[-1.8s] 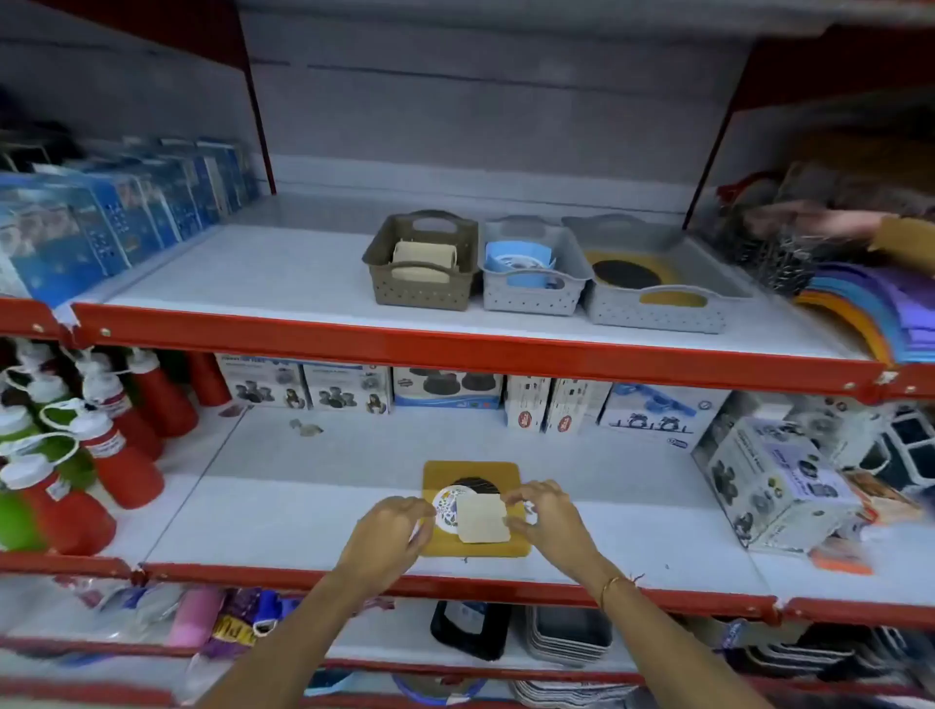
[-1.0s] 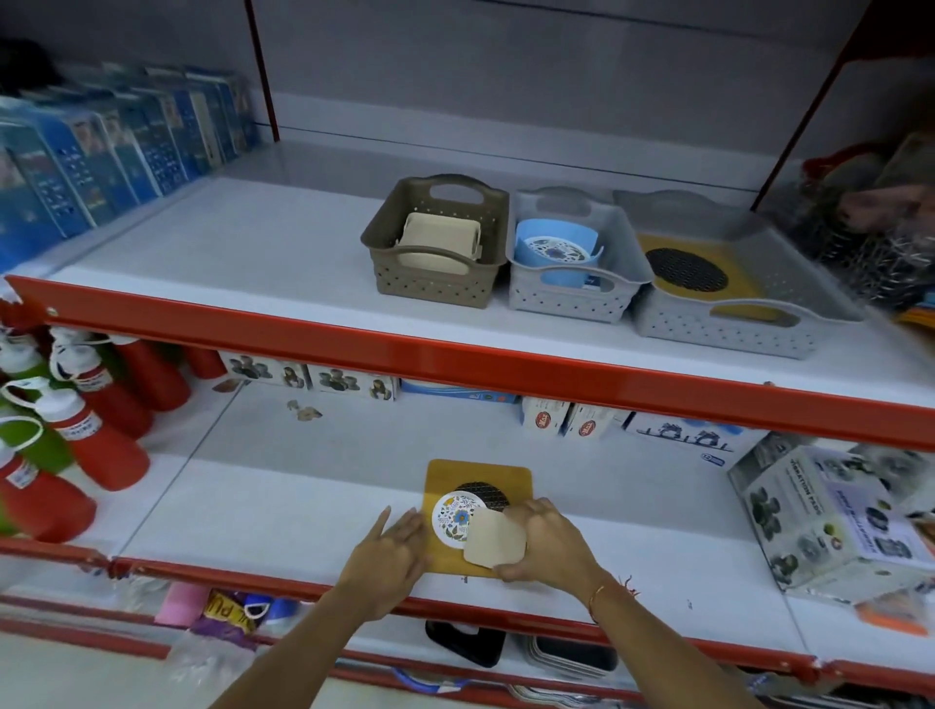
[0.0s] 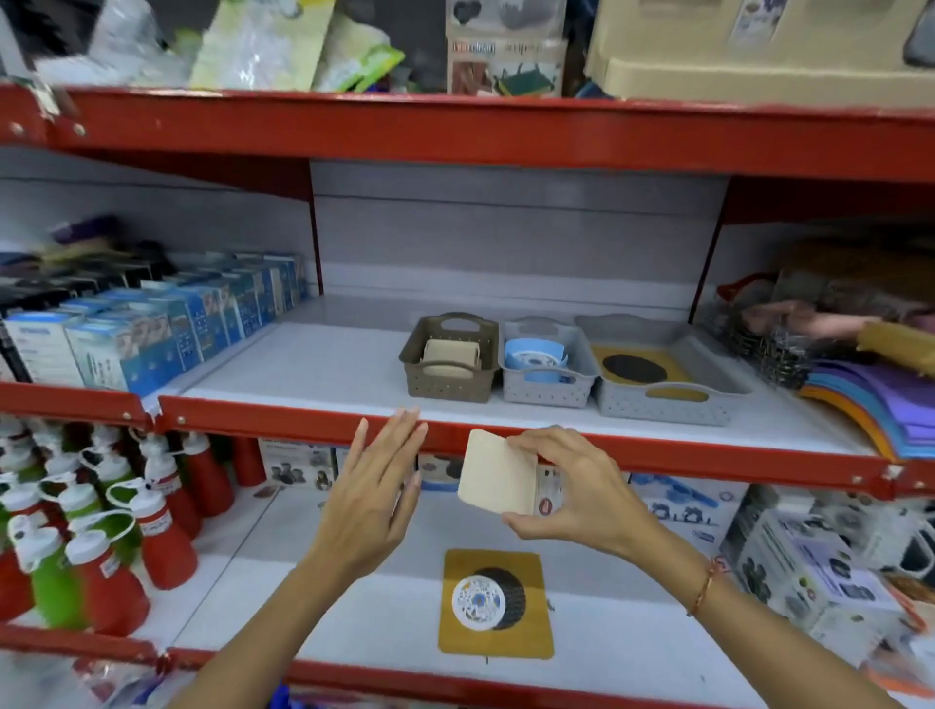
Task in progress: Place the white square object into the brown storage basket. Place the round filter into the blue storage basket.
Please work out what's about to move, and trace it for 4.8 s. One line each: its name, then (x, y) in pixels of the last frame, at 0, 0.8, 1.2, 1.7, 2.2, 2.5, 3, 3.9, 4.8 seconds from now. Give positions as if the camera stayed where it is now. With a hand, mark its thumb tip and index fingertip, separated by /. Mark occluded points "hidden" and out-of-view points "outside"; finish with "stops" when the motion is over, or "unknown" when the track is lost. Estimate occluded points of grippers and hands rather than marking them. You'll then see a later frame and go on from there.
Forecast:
cream-white square piece: (497, 474) (455, 304) (441, 311) stops
round white patterned filter: (478, 602) (478, 602) (478, 602) (478, 602) (478, 602) (478, 602) (472, 550) (486, 543) (560, 322)
left hand: (419, 460)/(425, 412) (439, 346)/(410, 293) (440, 346)/(410, 294) (440, 347)/(411, 294) (435, 382)/(426, 334) (453, 508)/(455, 464) (445, 587)/(426, 568) (447, 572)/(438, 558) (506, 331)/(504, 301)
right hand: (502, 509)/(505, 430) (456, 320)/(467, 278) (444, 325)/(443, 310) (450, 323)/(445, 315) (490, 340)/(485, 340) (503, 462)/(502, 464) (477, 579)/(488, 534) (475, 575)/(496, 514) (543, 356)/(578, 291)

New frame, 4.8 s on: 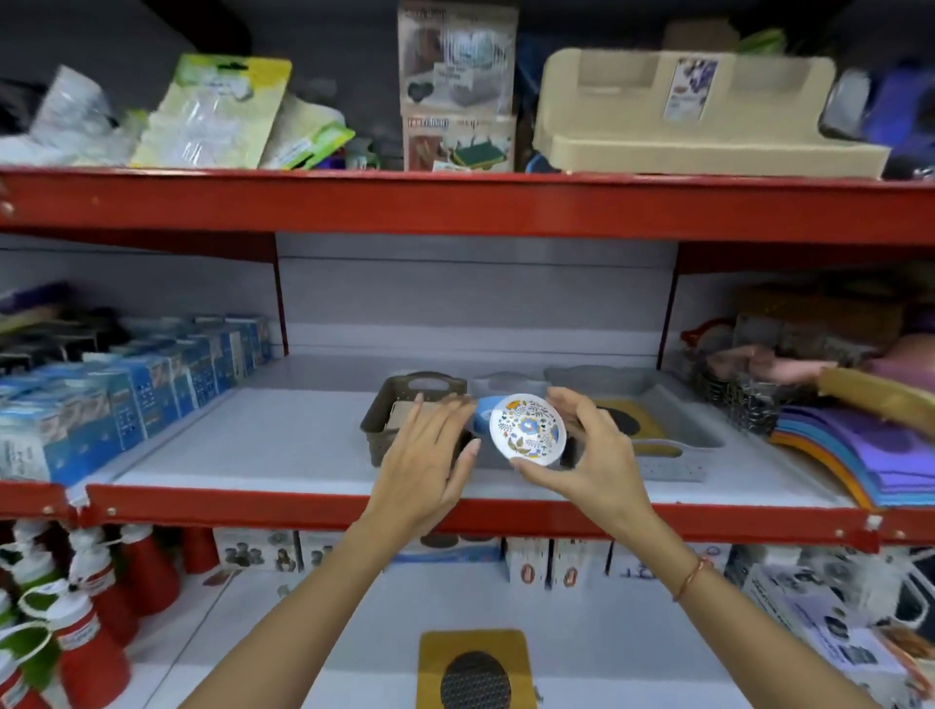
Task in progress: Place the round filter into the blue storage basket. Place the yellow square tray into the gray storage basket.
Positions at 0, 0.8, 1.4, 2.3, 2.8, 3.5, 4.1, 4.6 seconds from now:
round white patterned filter: (527, 430) (506, 411) stops
yellow square tray with black mesh: (475, 677) (475, 677) (475, 677) (475, 677) (474, 668) outside (578, 503) (654, 404)
left hand: (474, 440)/(472, 406) (481, 433)/(468, 414) (473, 432)/(469, 407) outside/(405, 684) outside/(415, 674) outside/(409, 673) (531, 569)/(482, 468) (624, 412)/(586, 410)
right hand: (514, 465)/(544, 394) (498, 412)/(508, 411) (521, 397)/(518, 399) outside/(538, 679) outside/(530, 657) outside/(577, 677) (628, 590)/(630, 494) (695, 424)/(680, 413)

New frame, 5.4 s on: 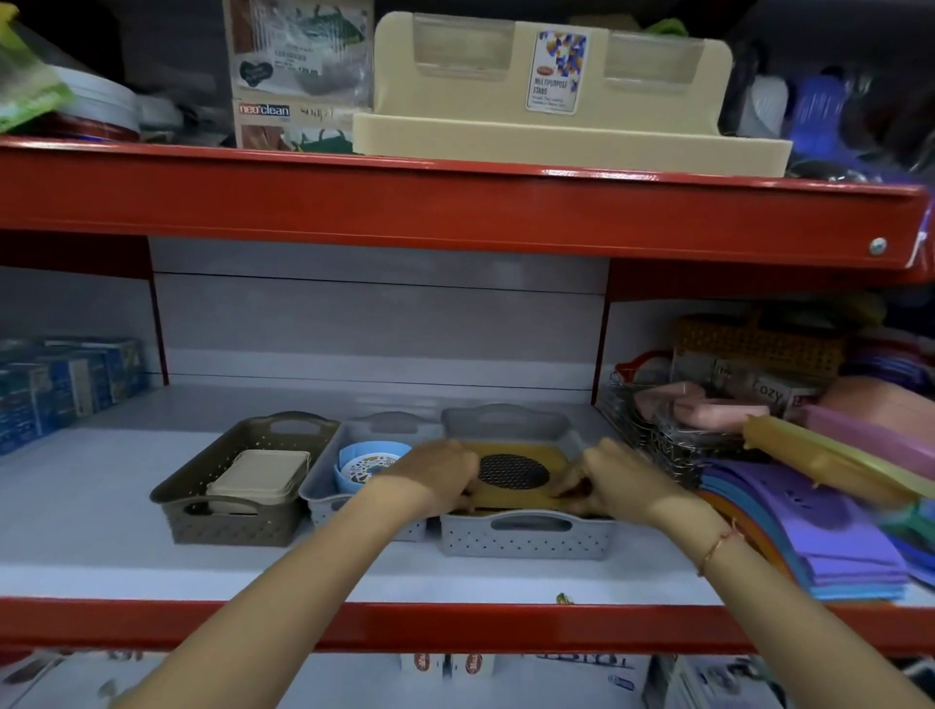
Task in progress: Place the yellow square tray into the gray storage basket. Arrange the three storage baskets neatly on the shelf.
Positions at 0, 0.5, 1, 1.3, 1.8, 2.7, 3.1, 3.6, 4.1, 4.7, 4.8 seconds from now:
left hand: (474, 496)/(452, 498) (467, 468)/(468, 462) (369, 363)/(368, 410) (370, 359)/(362, 397) (382, 355)/(370, 395) (386, 351)/(368, 391) (340, 329)/(338, 365) (236, 365)/(251, 431) (227, 362)/(237, 427) (249, 441)/(262, 471) (248, 472)/(232, 513)
right hand: (560, 506)/(542, 487) (551, 506)/(540, 490) (486, 401)/(477, 404) (411, 402)/(398, 404) (413, 400)/(404, 420) (410, 389)/(426, 420) (407, 368)/(420, 386) (272, 402)/(244, 427) (264, 397)/(272, 434) (283, 428)/(291, 437) (294, 462)/(301, 483)

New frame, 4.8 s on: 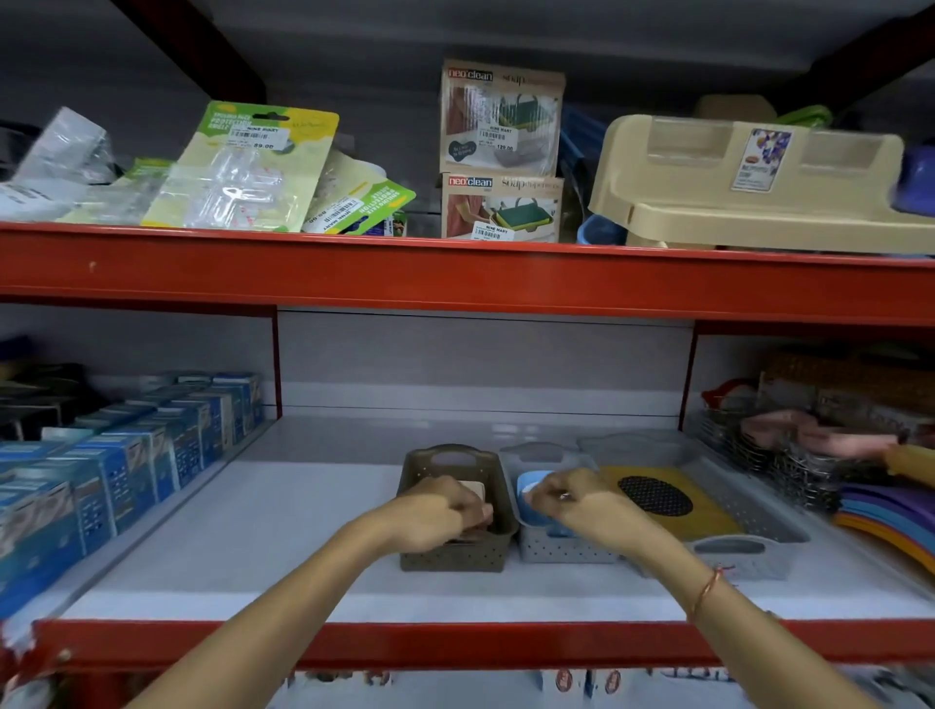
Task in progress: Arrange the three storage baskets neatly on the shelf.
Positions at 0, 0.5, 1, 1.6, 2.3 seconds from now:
brown storage basket: (456, 515) (451, 542) (452, 549) (453, 553) (463, 568)
small blue-gray storage basket: (558, 515) (568, 540) (575, 549) (595, 555) (595, 555)
large gray storage basket: (688, 509) (688, 509) (688, 509) (691, 513) (731, 538)
left hand: (490, 504)/(476, 541) (491, 566)/(501, 565) (497, 585)/(504, 584) (550, 582)/(513, 617) (588, 608)/(559, 601)
right hand: (528, 494)/(527, 513) (547, 574)/(537, 569) (558, 594)/(552, 595) (684, 553)/(694, 584) (747, 611)/(714, 591)

